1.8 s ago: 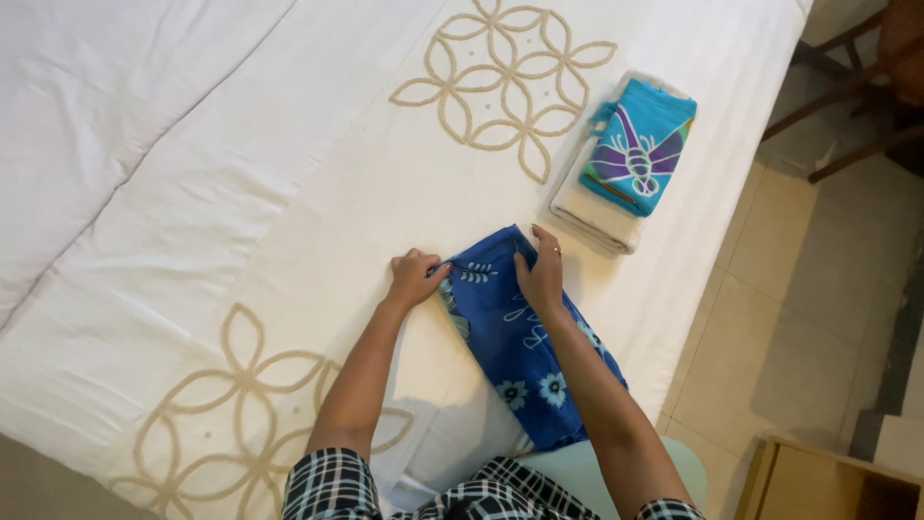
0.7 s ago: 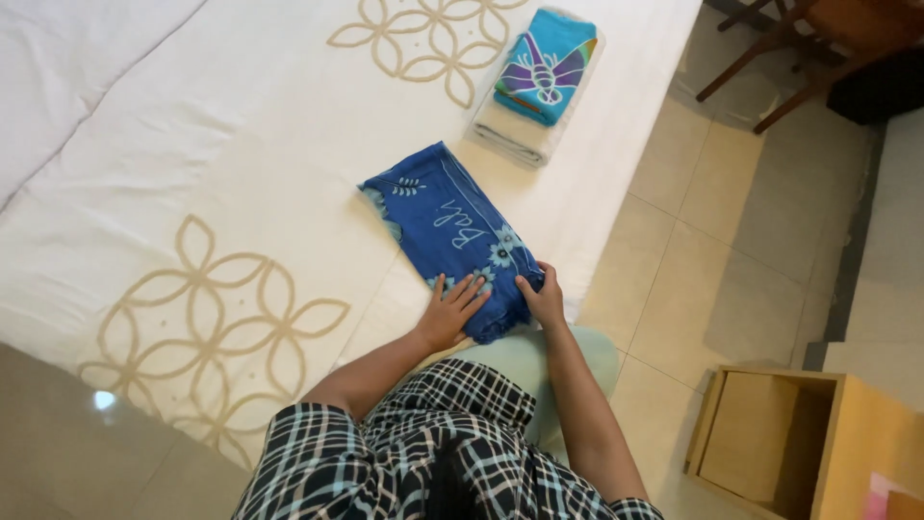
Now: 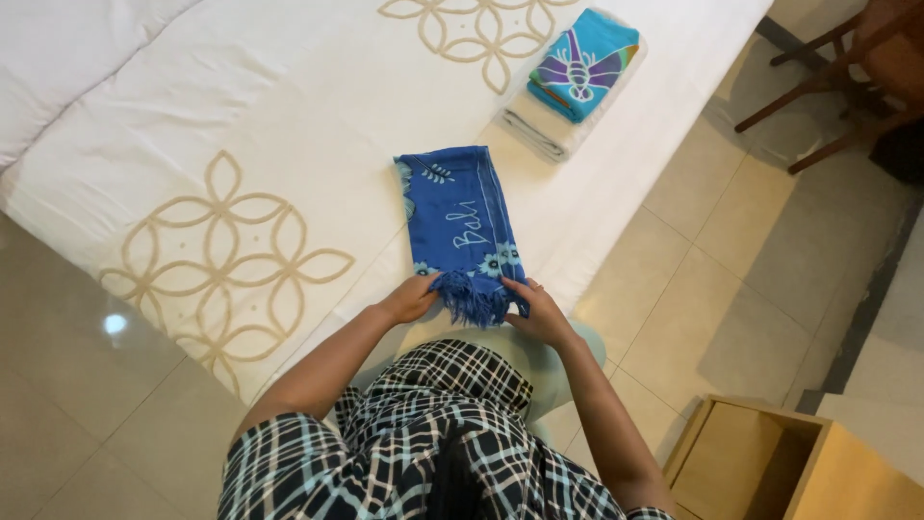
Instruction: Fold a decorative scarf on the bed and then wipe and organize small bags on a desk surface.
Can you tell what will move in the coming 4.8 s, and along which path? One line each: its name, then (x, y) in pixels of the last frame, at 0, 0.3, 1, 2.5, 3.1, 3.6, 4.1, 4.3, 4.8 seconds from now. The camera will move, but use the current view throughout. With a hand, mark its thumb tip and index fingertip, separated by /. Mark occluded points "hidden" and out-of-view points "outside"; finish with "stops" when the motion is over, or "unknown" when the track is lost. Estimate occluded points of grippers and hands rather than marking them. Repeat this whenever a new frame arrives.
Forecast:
blue floral fringed scarf: (462, 234) (458, 236) (454, 223) (455, 253) (449, 252) (457, 249) (564, 276) (585, 255) (583, 70)
left hand: (440, 293)/(452, 279) (426, 264)/(431, 268) (431, 264)/(409, 234) (416, 220)/(409, 223) (437, 240)/(438, 218) (438, 231)/(406, 224) (550, 245)/(536, 249) (563, 231)/(547, 235) (556, 75)/(539, 81)
right hand: (510, 314)/(502, 280) (507, 286)/(498, 272) (507, 256)/(525, 236) (493, 245)/(500, 243) (456, 256)/(472, 226) (485, 251)/(504, 239) (602, 271)/(592, 275) (629, 236)/(620, 239) (615, 34)/(617, 35)

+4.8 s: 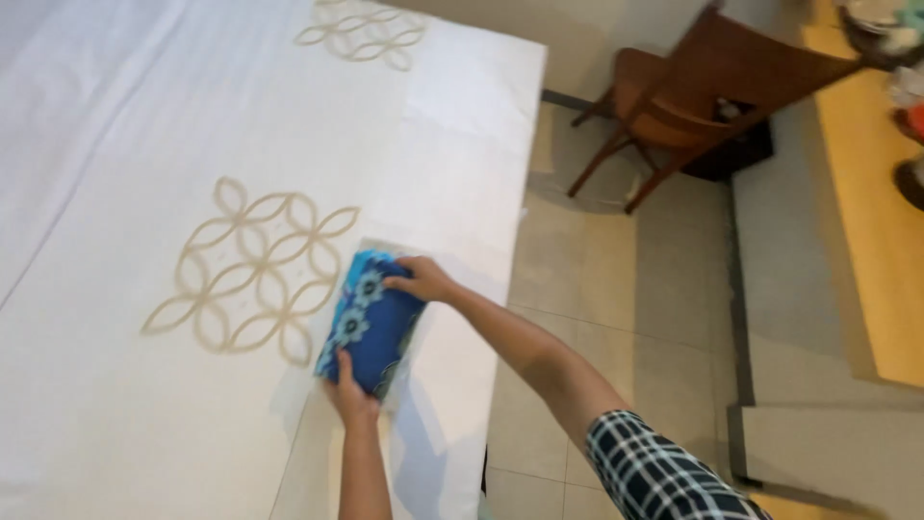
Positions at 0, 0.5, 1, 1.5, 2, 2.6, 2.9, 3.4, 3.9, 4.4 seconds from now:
blue floral fringed scarf: (372, 326) (367, 313) (367, 309) (364, 301) (376, 301) hidden hidden hidden hidden hidden
teal and black plaid cloth: hidden hidden hidden hidden hidden outside outside outside (864, 513) outside
left hand: (344, 352)/(335, 348) (340, 335)/(333, 339) (336, 327)/(326, 337) (399, 331)/(339, 308) (409, 325)/(352, 301) (767, 319)/(770, 291) (887, 359)/(893, 336) (841, 381)/(838, 368) (841, 472)/(822, 493) outside
right hand: (387, 285)/(393, 273) (377, 276)/(376, 258) (373, 267)/(373, 249) (353, 310)/(342, 278) (432, 304)/(432, 275) (853, 294)/(887, 283) outside (917, 371)/(923, 365) outside outside

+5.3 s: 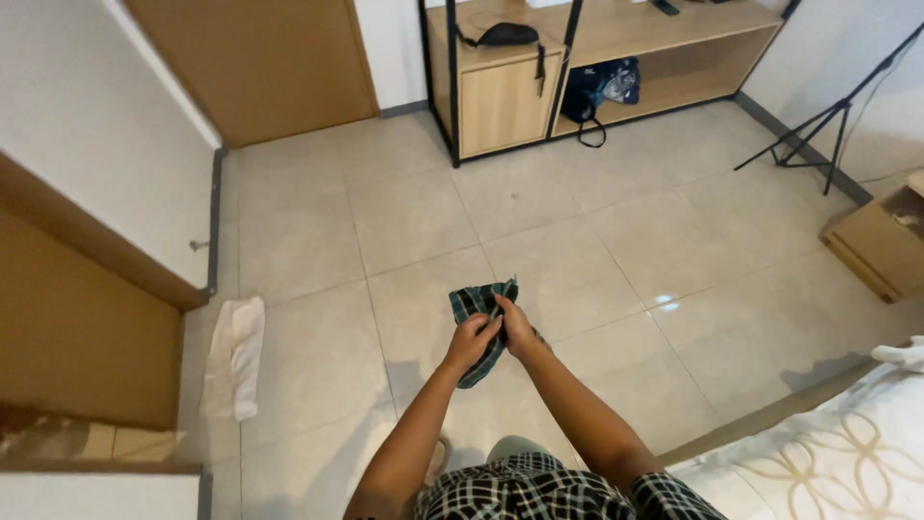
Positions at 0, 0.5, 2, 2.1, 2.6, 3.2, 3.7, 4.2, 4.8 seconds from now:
teal and black plaid cloth: (481, 321) (514, 168) (672, 3) outside outside (603, 5) (597, 40) (583, 28) (590, 16)
left hand: (498, 318)/(494, 328) (517, 169)/(511, 166) (655, 2)/(655, 10) (636, 8)/(636, 16) (600, 34)/(599, 38) (594, 44)/(581, 42) (590, 45)/(577, 49) stops
right hand: (500, 292)/(487, 302) (538, 144)/(517, 158) outside/(671, 6) outside/(665, 1) outside (596, 20)/(595, 8) (604, 52)/(591, 42) (582, 42)/(573, 34) (585, 27)/(581, 17)

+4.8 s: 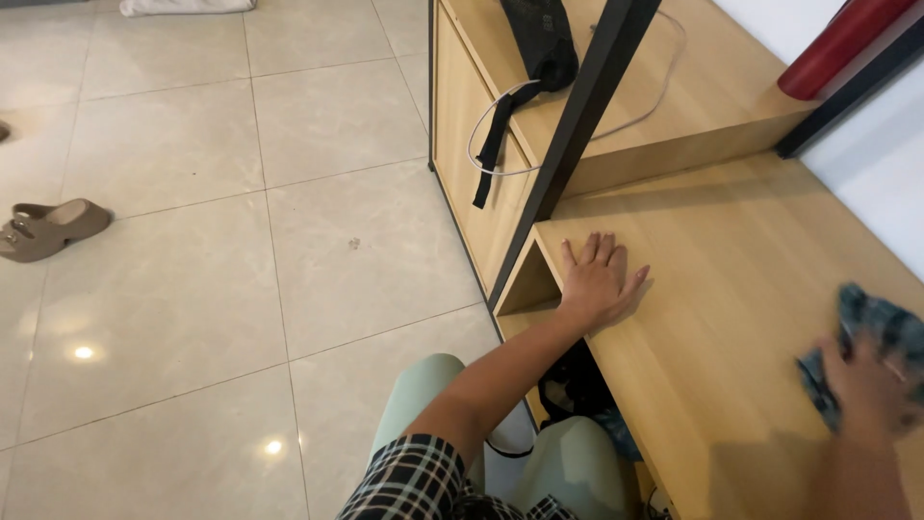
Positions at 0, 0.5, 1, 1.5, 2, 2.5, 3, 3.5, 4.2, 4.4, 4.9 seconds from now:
teal and black plaid cloth: (875, 347) (762, 294) (875, 312) (839, 292) (674, 246) (773, 196) (637, 238) outside (739, 213) (667, 236) (635, 325)
left hand: (645, 271)/(618, 246) (646, 275)/(622, 239) (660, 289)/(649, 247) (654, 276)/(640, 242) (648, 258)/(635, 219) (654, 253)/(641, 216) (646, 243)/(639, 198) (661, 278)/(652, 241) (672, 267)/(659, 221) (660, 257)/(653, 209) (663, 320)/(654, 266)
right hand: (815, 332)/(862, 324) (726, 307)/(746, 277) (825, 280)/(844, 295) (794, 285)/(817, 270) (665, 259)/(675, 223) (729, 192)/(759, 174) (598, 243)/(619, 212) (908, 416)/outside (677, 210)/(729, 190) (614, 251)/(649, 209) (725, 360)/(722, 341)

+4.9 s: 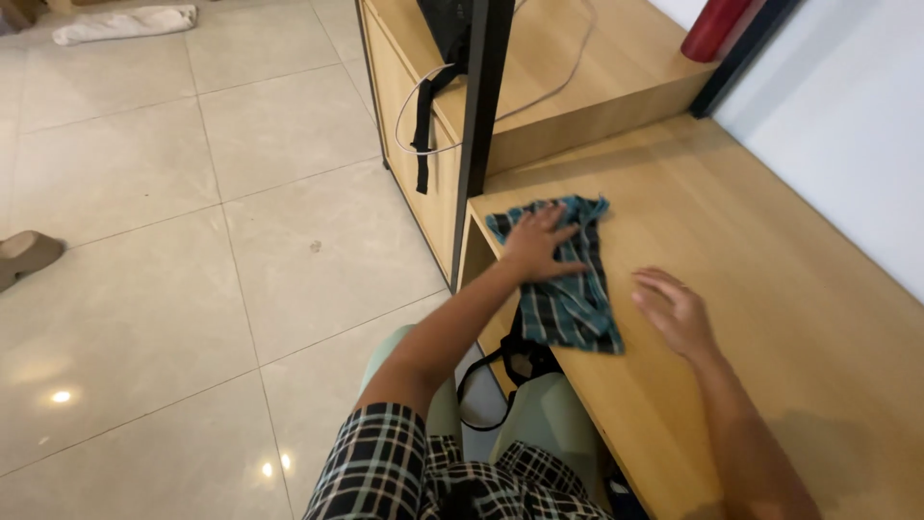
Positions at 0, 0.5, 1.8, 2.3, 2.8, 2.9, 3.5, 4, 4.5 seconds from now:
teal and black plaid cloth: (560, 277) (642, 319) (734, 229) (614, 163) (777, 253) (820, 293) (669, 164) (854, 284) (663, 236)
left hand: (582, 268)/(572, 222) (659, 313)/(651, 255) (541, 229)/(535, 205) (536, 215)/(524, 182) (550, 224)/(532, 197) (559, 228)/(539, 197) (581, 215)/(574, 186) (582, 215)/(575, 187) (567, 239)/(561, 206)
right hand: (632, 293)/(631, 279) (678, 272)/(689, 255) (677, 222)/(712, 196) (564, 163)/(597, 137) (714, 234)/(754, 217) (752, 259)/(800, 246) (626, 157)/(663, 137) (807, 245)/(856, 245) (614, 237)/(659, 205)

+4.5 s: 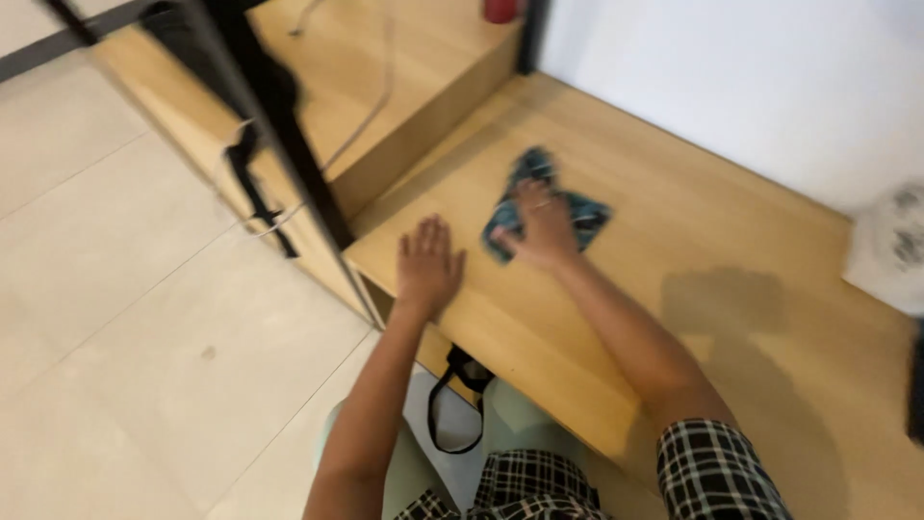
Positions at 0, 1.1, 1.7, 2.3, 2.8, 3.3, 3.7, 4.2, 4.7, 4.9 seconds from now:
teal and black plaid cloth: (543, 211) (607, 305) (589, 285) (569, 272) (774, 326) (787, 242) (622, 149) (494, 209) (485, 213) (437, 227)
left hand: (459, 253)/(440, 221) (425, 253)/(384, 241) (500, 243)/(479, 215) (522, 226)/(513, 201) (525, 223)/(514, 194) (529, 216)/(514, 187) (521, 203)/(506, 182) (471, 179)/(465, 160) (495, 211)/(491, 185) (460, 231)/(438, 197)
right hand: (502, 230)/(528, 183) (556, 324)/(568, 273) (545, 295)/(565, 257) (526, 281)/(558, 247) (706, 289)/(762, 270) (730, 209)/(788, 201) (575, 139)/(615, 114) (459, 237)/(455, 201) (587, 177)/(590, 167) (576, 178)/(577, 168)

